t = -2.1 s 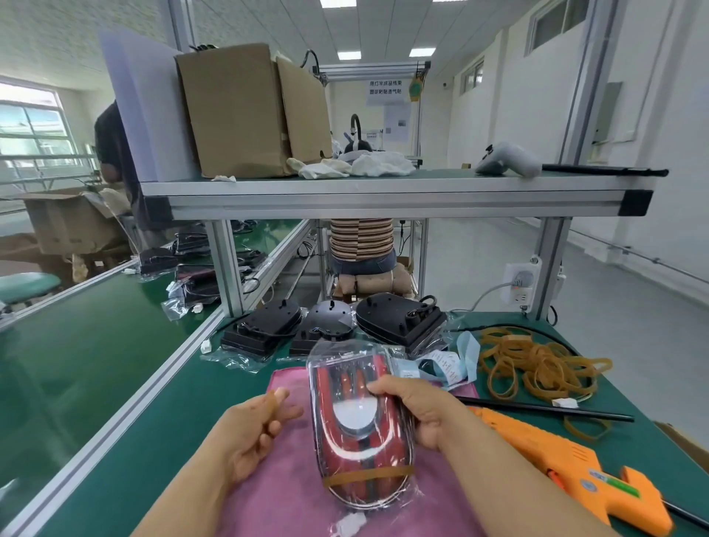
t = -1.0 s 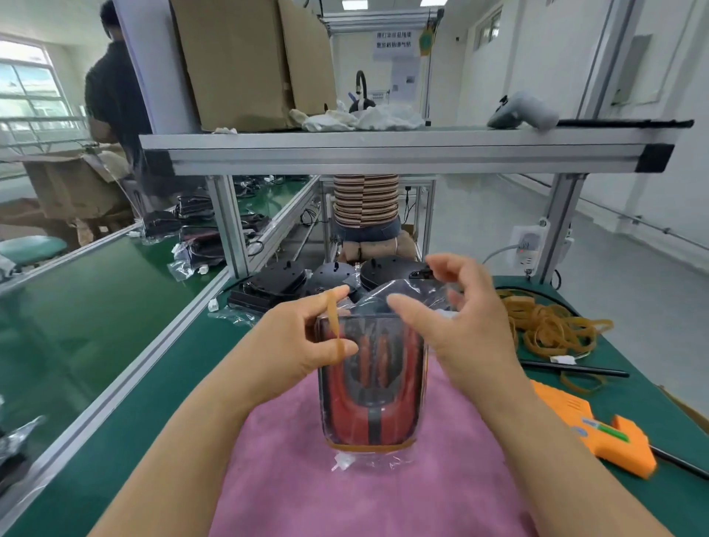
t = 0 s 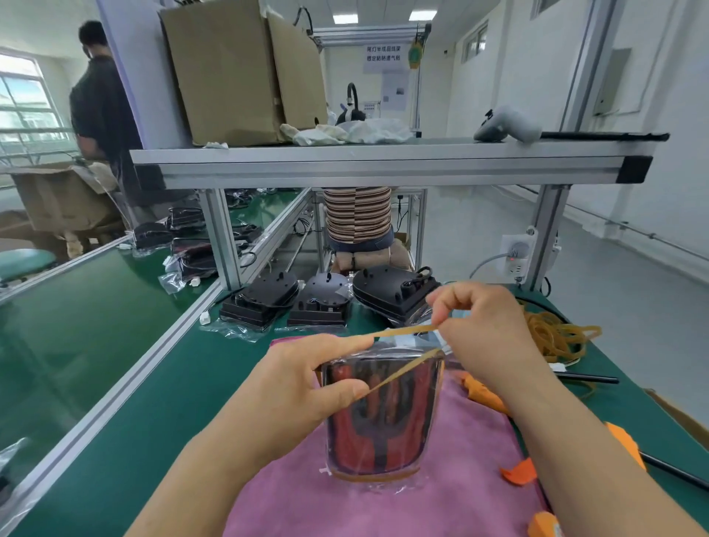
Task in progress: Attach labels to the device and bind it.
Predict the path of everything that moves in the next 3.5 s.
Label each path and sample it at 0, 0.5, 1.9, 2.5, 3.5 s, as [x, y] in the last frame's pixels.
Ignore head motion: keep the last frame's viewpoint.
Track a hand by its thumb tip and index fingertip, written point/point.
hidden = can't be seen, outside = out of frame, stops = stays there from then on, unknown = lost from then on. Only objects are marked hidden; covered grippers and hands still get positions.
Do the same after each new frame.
red and black tail light in plastic bag: [380, 410] [385, 416] [378, 418] [373, 411] [366, 417]
tan rubber band: [404, 352] [412, 377] [389, 411] [383, 405] [366, 410]
left hand: [367, 385]/[379, 329] [372, 389]/[384, 341] [354, 408]/[349, 356] [346, 394]/[352, 352] [309, 468]/[347, 443]
right hand: [451, 331]/[432, 328] [467, 363]/[432, 366] [409, 396]/[397, 394] [422, 351]/[408, 335] [406, 435]/[374, 397]

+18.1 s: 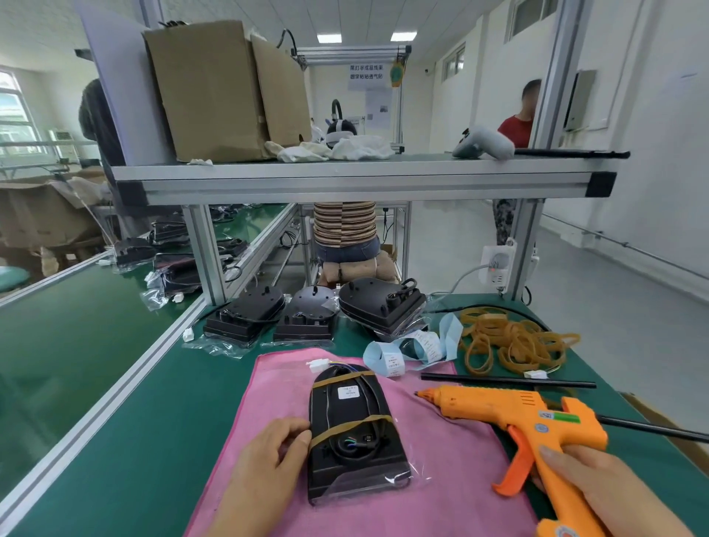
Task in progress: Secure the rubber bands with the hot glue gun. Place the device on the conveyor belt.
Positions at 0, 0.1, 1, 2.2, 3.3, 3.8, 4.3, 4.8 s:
red and black tail light in plastic bag: [354, 432] [354, 432] [354, 432] [298, 433] outside outside outside outside
tan rubber band: [352, 425] [352, 425] [352, 425] [294, 434] outside outside outside outside
orange hot glue gun: hidden [533, 420] [467, 424] stops
left hand: [306, 439]/[316, 435] [307, 439]/[315, 434] [301, 435]/[308, 397] [266, 394]/[283, 363] unknown

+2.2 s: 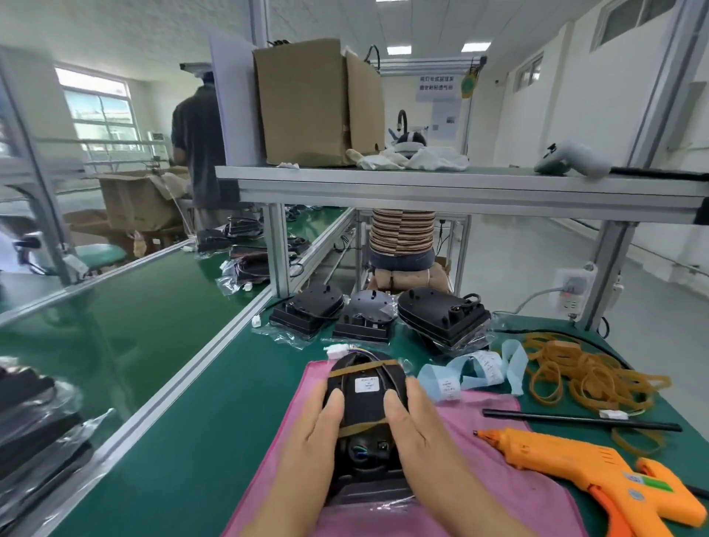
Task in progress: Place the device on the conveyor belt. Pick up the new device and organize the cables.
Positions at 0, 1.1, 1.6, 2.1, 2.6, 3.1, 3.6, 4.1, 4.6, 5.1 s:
red and black tail light in plastic bag: [368, 426] outside outside outside outside outside hidden hidden hidden hidden
tan rubber band: [363, 426] outside outside outside outside hidden hidden hidden hidden hidden
black tail light with loose cable: [441, 313] [441, 313] [441, 313] [441, 313] [441, 313] [441, 313] [441, 313] [442, 320] [418, 305] [389, 412]
left hand: [341, 384]/[356, 357] outside outside outside outside [99, 271]/[89, 246] [372, 271]/[357, 269] [427, 300]/[416, 318] [404, 296]/[402, 291] [365, 400]/[375, 368]
right hand: [384, 393]/[381, 389] outside outside outside outside [131, 268]/[126, 269] [420, 268]/[419, 272] [467, 294]/[476, 306] [447, 286]/[443, 279] [421, 396]/[409, 359]

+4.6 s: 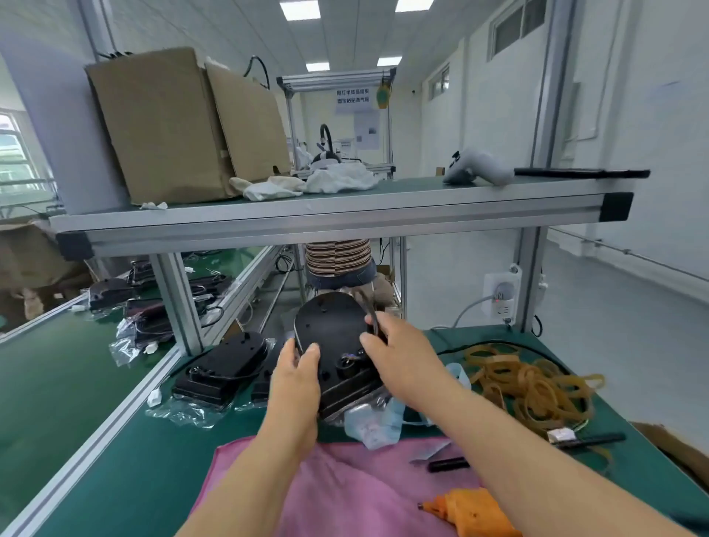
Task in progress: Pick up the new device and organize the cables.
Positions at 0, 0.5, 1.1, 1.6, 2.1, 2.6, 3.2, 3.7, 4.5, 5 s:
black tail light with loose cable: [338, 352] [302, 529] outside outside outside outside outside outside outside outside
left hand: [317, 348]/[316, 338] [270, 514]/[279, 465] [288, 536]/[291, 487] [288, 526]/[288, 471] [286, 520]/[283, 472] [313, 423]/[309, 449] [286, 395]/[300, 395] [287, 414]/[290, 417] [282, 529]/[296, 509] outside
right hand: [363, 329]/[359, 319] [334, 505]/[316, 449] outside outside/[338, 460] [339, 479]/[333, 476] [334, 480]/[315, 422] [336, 483]/[328, 430] [334, 485]/[326, 433] [338, 482]/[314, 447] [340, 477]/[316, 447]

